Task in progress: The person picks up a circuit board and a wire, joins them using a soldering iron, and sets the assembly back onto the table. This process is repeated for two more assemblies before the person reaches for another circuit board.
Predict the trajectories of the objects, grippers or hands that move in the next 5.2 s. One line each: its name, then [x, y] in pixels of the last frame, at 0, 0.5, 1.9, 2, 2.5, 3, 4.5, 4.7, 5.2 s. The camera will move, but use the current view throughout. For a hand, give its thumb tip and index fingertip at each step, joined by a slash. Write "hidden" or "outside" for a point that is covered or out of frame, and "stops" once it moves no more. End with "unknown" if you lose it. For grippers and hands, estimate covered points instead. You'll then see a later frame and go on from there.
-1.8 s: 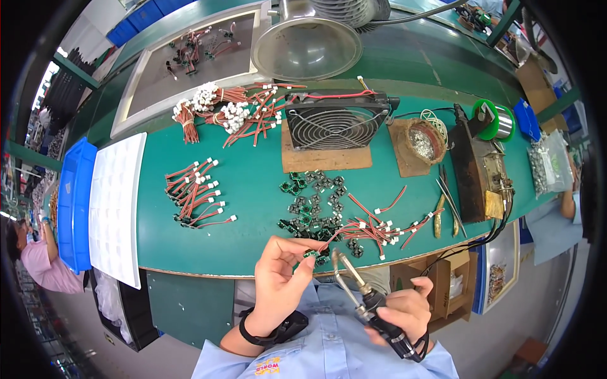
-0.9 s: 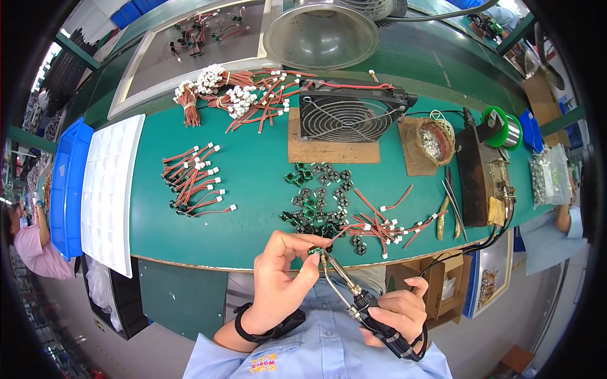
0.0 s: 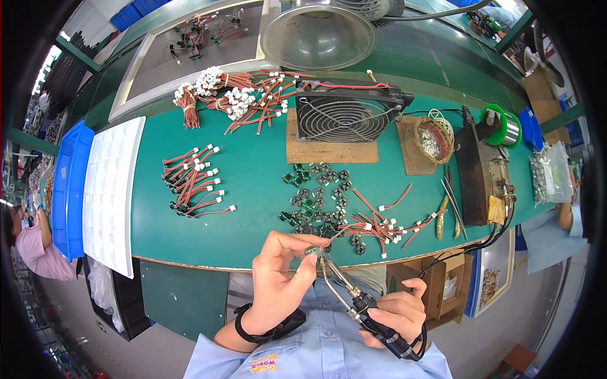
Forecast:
black-handled soldering iron: [366, 306] [454, 223] [351, 309] [366, 305] [440, 230] [395, 205] [434, 254] [428, 256] [445, 239]
small green circuit board: [314, 252] [296, 279] [290, 258] [291, 259] [287, 251] [282, 247] hidden hidden [375, 274]
red and black wire with white connector: [341, 231] [338, 263] [320, 236] [321, 235] [316, 225] [309, 218] hidden hidden [406, 256]
left hand: [314, 255]/[304, 247] [286, 273]/[282, 266] [288, 259]/[279, 252] [288, 260]/[280, 252] [282, 250]/[274, 244] [276, 248]/[268, 242] [380, 301]/[393, 289] [378, 295]/[392, 287] [377, 283]/[380, 270]
right hand: [359, 330]/[369, 311] [435, 236]/[455, 217] [346, 332]/[350, 318] [352, 328]/[361, 314] [410, 245]/[430, 233] [379, 230]/[385, 218] [400, 295]/[425, 289] [402, 296]/[424, 290] [412, 282]/[444, 261]

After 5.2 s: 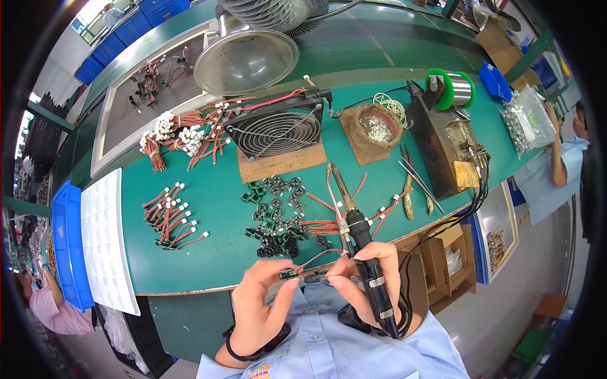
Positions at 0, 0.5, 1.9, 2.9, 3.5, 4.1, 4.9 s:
black-handled soldering iron: [359, 230] [337, 238] [337, 236] [346, 232] [352, 229] [358, 227] [357, 225]
small green circuit board: [288, 275] [287, 279] [305, 274] [317, 269] [321, 266] [324, 265] [328, 263]
red and black wire with white connector: [320, 254] [302, 276] hidden hidden hidden hidden hidden
red and black wire with white connector: [318, 277] [302, 289] [318, 274] [332, 267] [338, 263] [344, 259] [347, 258]
left hand: [295, 282]/[290, 270] [279, 282]/[285, 264] [296, 274]/[302, 260] [308, 271]/[314, 257] [316, 266]/[317, 253] [318, 265]/[317, 252] [322, 262]/[323, 249]
right hand: [333, 278]/[360, 253] [311, 292]/[333, 269] [318, 290]/[338, 266] [330, 282]/[350, 261] unknown

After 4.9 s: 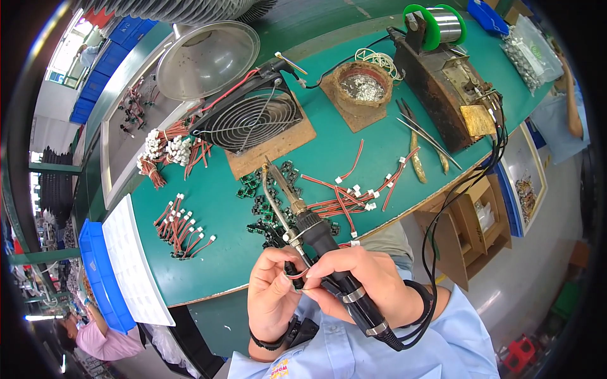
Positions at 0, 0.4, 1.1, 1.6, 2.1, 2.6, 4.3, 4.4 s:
black-handled soldering iron: [314, 230] [316, 231] [313, 232] [312, 232] [316, 231] [314, 238] [303, 303] [300, 304]
small green circuit board: [293, 275] [294, 276] [298, 277] [298, 277] [302, 277] [303, 278] [202, 258] [199, 258]
red and black wire with white connector: [303, 274] [306, 275] [309, 280] [308, 282] [313, 281] [313, 283] [238, 245] [234, 244]
left hand: [282, 276]/[288, 257] [284, 279]/[286, 259] [289, 279]/[288, 260] [290, 281]/[289, 261] [293, 281]/[290, 261] [294, 282]/[291, 261] [215, 258]/[211, 257] [213, 258]/[208, 257]
right hand: [312, 292]/[318, 267] [313, 291]/[322, 270] [320, 295]/[320, 269] [323, 295]/[317, 274] [326, 293]/[323, 271] [330, 298]/[326, 277] [306, 329]/[303, 305] [305, 329]/[296, 309]

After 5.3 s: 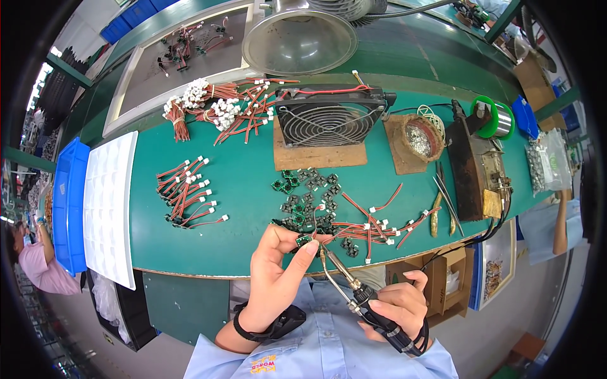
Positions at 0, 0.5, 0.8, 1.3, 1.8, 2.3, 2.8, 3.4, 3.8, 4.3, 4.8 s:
black-handled soldering iron: [366, 299] [368, 302] [370, 305] [374, 306] [449, 249] [425, 215] [403, 204] [439, 244] [405, 281] [390, 275] [451, 244]
small green circuit board: [304, 242] [306, 243] [305, 244] [303, 246] [301, 249] [186, 223] [193, 224] stops
red and black wire with white connector: [315, 220] [315, 220] [315, 220] [318, 222] [321, 225] [213, 206] stops
red and black wire with white connector: [339, 235] [341, 237] [344, 238] [351, 247] [360, 258] [217, 222] hidden hidden hidden hidden hidden
red and black wire with white connector: hidden hidden hidden hidden hidden hidden [374, 230] [381, 289] [366, 311] [369, 303] [391, 292]
right hand: [360, 321]/[368, 304] [363, 322]/[372, 306] [363, 325]/[373, 309] [365, 329]/[379, 311] [426, 268]/[446, 253] [397, 232]/[412, 223] [383, 226]/[393, 212] [392, 279]/[423, 272] [375, 323]/[387, 319] [376, 316]/[376, 307] [410, 276]/[438, 270]

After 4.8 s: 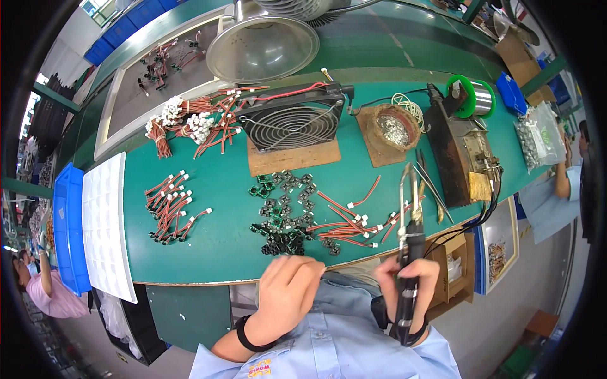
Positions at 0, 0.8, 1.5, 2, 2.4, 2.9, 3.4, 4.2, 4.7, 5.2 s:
black-handled soldering iron: [414, 239] [419, 231] [366, 257] [359, 257] [365, 254] [371, 249] [371, 246] [377, 246] stops
red and black wire with white connector: [346, 294] [382, 274] [340, 312] [335, 311] [344, 307] [354, 301] [357, 299] [366, 297] [371, 294] [375, 294]
small green circuit board: hidden [355, 273] [323, 308] [325, 304] [333, 301] [340, 296] [341, 294] [349, 292] stops
left hand: [328, 284]/[330, 273] [355, 282]/[354, 269] [311, 303]/[324, 293] [314, 303]/[327, 290] [324, 299]/[336, 286] [330, 296]/[340, 281] [333, 296]/[341, 281] [342, 295]/[348, 279] [346, 292]/[350, 279] [348, 290]/[351, 277]
right hand: [372, 276]/[398, 269] [390, 278]/[420, 257] [337, 315]/[366, 296] [333, 309]/[360, 297] [342, 306]/[366, 293] [350, 302]/[374, 286] [354, 301]/[378, 284] [362, 298]/[387, 284] [366, 296]/[391, 281] [370, 297]/[395, 280]

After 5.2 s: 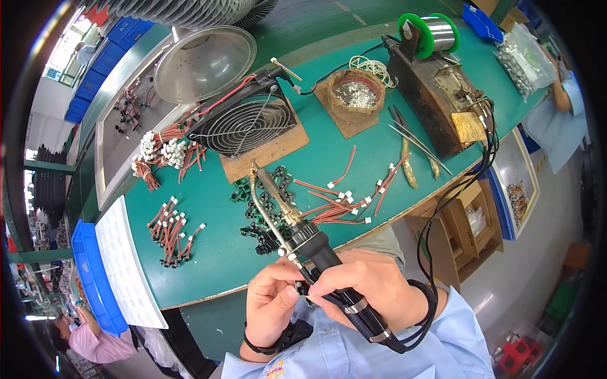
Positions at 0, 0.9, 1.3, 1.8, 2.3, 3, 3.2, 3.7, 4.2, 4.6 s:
black-handled soldering iron: [310, 242] [304, 241] [308, 234] [327, 285] [298, 305] [299, 304] [297, 303] [301, 304] [312, 301] [349, 194]
red and black wire with white connector: [309, 297] [310, 296] [306, 288] [256, 253] [237, 246] [238, 245] [237, 244] [240, 241] [234, 242] [240, 256]
small green circuit board: [302, 289] [303, 291] [300, 292] [235, 276] [223, 265] [225, 265] [223, 264] [226, 263] [223, 266] [221, 276]
left hand: [294, 291]/[298, 276] [294, 293]/[299, 280] [292, 294]/[291, 281] [229, 273]/[227, 269] [225, 267]/[216, 264] [226, 266]/[219, 265] [224, 266]/[218, 264] [226, 265]/[221, 264] [221, 267]/[216, 265] [211, 272]/[211, 270]
right hand: [317, 297]/[318, 283] [315, 297]/[315, 282] [314, 295]/[314, 279] [307, 325]/[324, 285] [302, 328]/[294, 312] [304, 324]/[295, 310] [303, 322]/[293, 310] [306, 325]/[298, 311] [313, 321]/[306, 306] [340, 202]/[345, 172]

